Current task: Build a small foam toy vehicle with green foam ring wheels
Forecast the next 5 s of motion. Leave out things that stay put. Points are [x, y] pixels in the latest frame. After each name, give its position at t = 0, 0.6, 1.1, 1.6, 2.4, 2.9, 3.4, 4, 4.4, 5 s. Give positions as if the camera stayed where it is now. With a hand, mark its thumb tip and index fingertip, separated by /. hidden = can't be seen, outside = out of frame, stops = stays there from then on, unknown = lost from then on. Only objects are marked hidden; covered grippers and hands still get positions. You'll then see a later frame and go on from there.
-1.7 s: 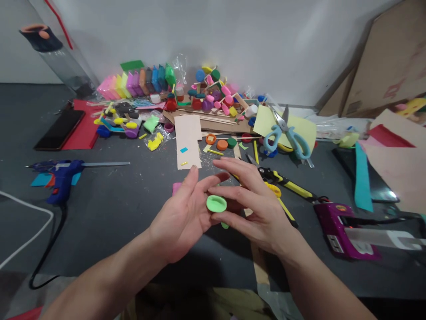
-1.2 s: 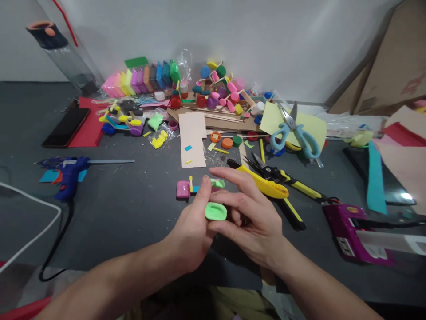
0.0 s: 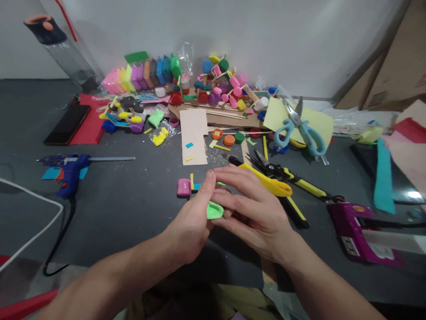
green foam clay ring wheel: [214, 211] [211, 210] [213, 209] [211, 209] [229, 195] [226, 195] [227, 198] [219, 209] [224, 207] [213, 201]
left hand: [214, 167]/[232, 196] [212, 168]/[238, 176] [208, 163]/[239, 197] [202, 167]/[236, 180] [228, 177]/[239, 195] [224, 172]/[231, 188] [230, 172]/[231, 194] [216, 171]/[232, 213] [217, 175]/[236, 219] [205, 169]/[227, 191]
right hand: [212, 216]/[205, 201] [212, 216]/[206, 200] [211, 216]/[208, 200] [208, 211]/[202, 203] [222, 201]/[219, 187] [225, 204]/[229, 183] [226, 208]/[224, 186] [209, 218]/[213, 199] [213, 218]/[217, 198] [215, 213]/[208, 185]

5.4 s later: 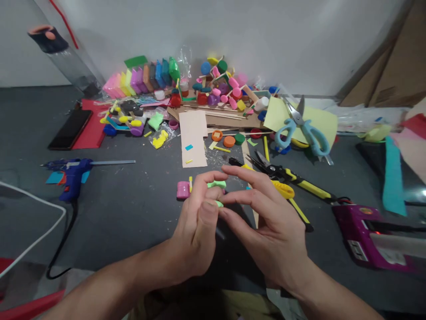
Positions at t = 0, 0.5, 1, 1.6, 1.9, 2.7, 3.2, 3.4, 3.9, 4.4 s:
green foam clay ring wheel: [218, 204] [220, 206] [220, 209] [222, 206] [221, 208] [225, 205] [228, 205] [227, 205] [228, 209] [230, 206]
left hand: [211, 193]/[228, 180] [211, 194]/[232, 184] [213, 187]/[238, 192] [220, 178]/[238, 205] [217, 176]/[247, 204] [222, 180]/[230, 216] [220, 179]/[236, 214] [223, 179]/[228, 213] [230, 178]/[235, 213] [223, 179]/[229, 225]
right hand: [222, 203]/[221, 206] [222, 202]/[218, 201] [225, 202]/[221, 206] [229, 196]/[221, 192] [229, 199]/[224, 201] [234, 196]/[226, 199] [234, 196]/[230, 199] [233, 197]/[227, 197] [237, 196]/[231, 205] [241, 194]/[229, 193]

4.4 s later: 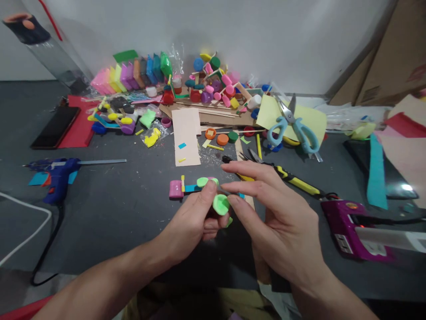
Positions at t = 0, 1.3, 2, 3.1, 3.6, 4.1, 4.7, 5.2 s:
green foam clay ring wheel: [221, 204] [219, 205] [216, 205] [219, 204] [222, 203] [225, 203] [215, 197] [216, 195]
left hand: [214, 177]/[220, 223] [224, 180]/[233, 212] [209, 179]/[228, 204] [211, 174]/[239, 172] [212, 180]/[233, 175] [212, 187]/[240, 179] [213, 178]/[247, 187] [227, 191]/[245, 185]
right hand: [231, 192]/[219, 192] [232, 189]/[222, 192] [218, 204]/[211, 195] [223, 200]/[216, 199] [227, 199]/[220, 199] [226, 198]/[221, 200] [220, 197]/[212, 187] [218, 194]/[210, 183]

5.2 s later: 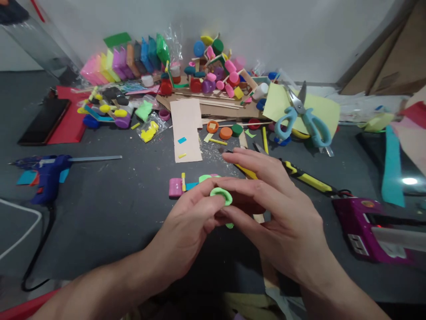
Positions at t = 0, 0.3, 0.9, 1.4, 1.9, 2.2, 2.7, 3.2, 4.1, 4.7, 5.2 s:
green foam clay ring wheel: [221, 196] [221, 195] [214, 187] [214, 187] [220, 197] [226, 199] [232, 197] [232, 202] [224, 197] stops
left hand: [234, 192]/[257, 185] [231, 194]/[247, 193] [225, 183]/[239, 177] [228, 180]/[244, 177] [237, 194]/[260, 199] [234, 195]/[261, 196] [225, 181]/[243, 192] [231, 182]/[264, 206] [232, 191]/[239, 191] [231, 191]/[234, 195] [231, 193]/[244, 190]
right hand: [223, 195]/[215, 182] [224, 197]/[215, 185] [212, 215]/[210, 170] [209, 217]/[206, 172] [220, 197]/[210, 180] [221, 197]/[213, 186] [222, 198]/[218, 188] [220, 199]/[221, 189] [234, 197]/[236, 185] [235, 197]/[230, 188] [219, 200]/[212, 185]

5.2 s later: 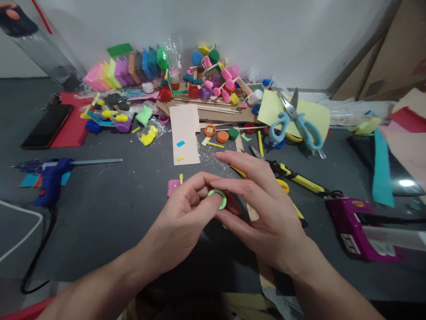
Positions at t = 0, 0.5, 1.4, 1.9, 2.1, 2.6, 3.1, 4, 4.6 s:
green foam clay ring wheel: [218, 198] [221, 195] [226, 196] [227, 192] [225, 192] [225, 194] [217, 198] [218, 191] [217, 189]
left hand: [226, 193]/[238, 190] [218, 182]/[234, 177] [228, 198]/[234, 170] [233, 189]/[248, 181] [228, 185]/[240, 178] [227, 185]/[244, 176] [226, 196]/[232, 194] [227, 185]/[241, 182] [225, 183]/[233, 178]
right hand: [215, 200]/[208, 186] [216, 198]/[212, 185] [231, 191]/[224, 192] [234, 189]/[219, 187] [236, 189]/[220, 178] [223, 196]/[218, 179] [215, 203]/[210, 187] [213, 203]/[210, 170] [208, 205]/[211, 159]

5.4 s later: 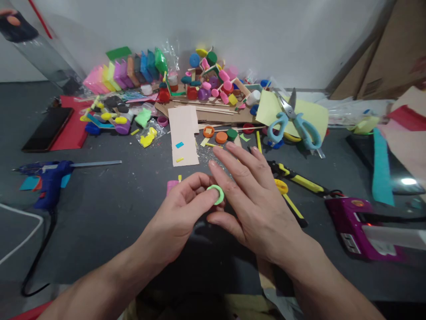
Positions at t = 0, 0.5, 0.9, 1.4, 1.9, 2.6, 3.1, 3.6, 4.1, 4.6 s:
green foam clay ring wheel: [216, 194] [220, 198] [216, 193] [213, 191] [212, 189] [215, 194] [223, 195] [200, 180] [138, 184] [153, 200]
left hand: [221, 186]/[223, 190] [228, 191]/[234, 187] [228, 190]/[220, 187] [225, 187]/[218, 187] [220, 185]/[218, 184] [223, 188]/[221, 189] [222, 188]/[224, 192] [206, 173]/[206, 171] [142, 180]/[144, 179] [152, 196]/[156, 198]
right hand: [202, 221]/[206, 165] [212, 206]/[202, 175] [215, 201]/[209, 174] [208, 205]/[207, 171] [219, 198]/[209, 173] [209, 211]/[205, 177] [216, 203]/[209, 181] [237, 191]/[232, 190] [223, 219]/[226, 221] [202, 209]/[199, 214]

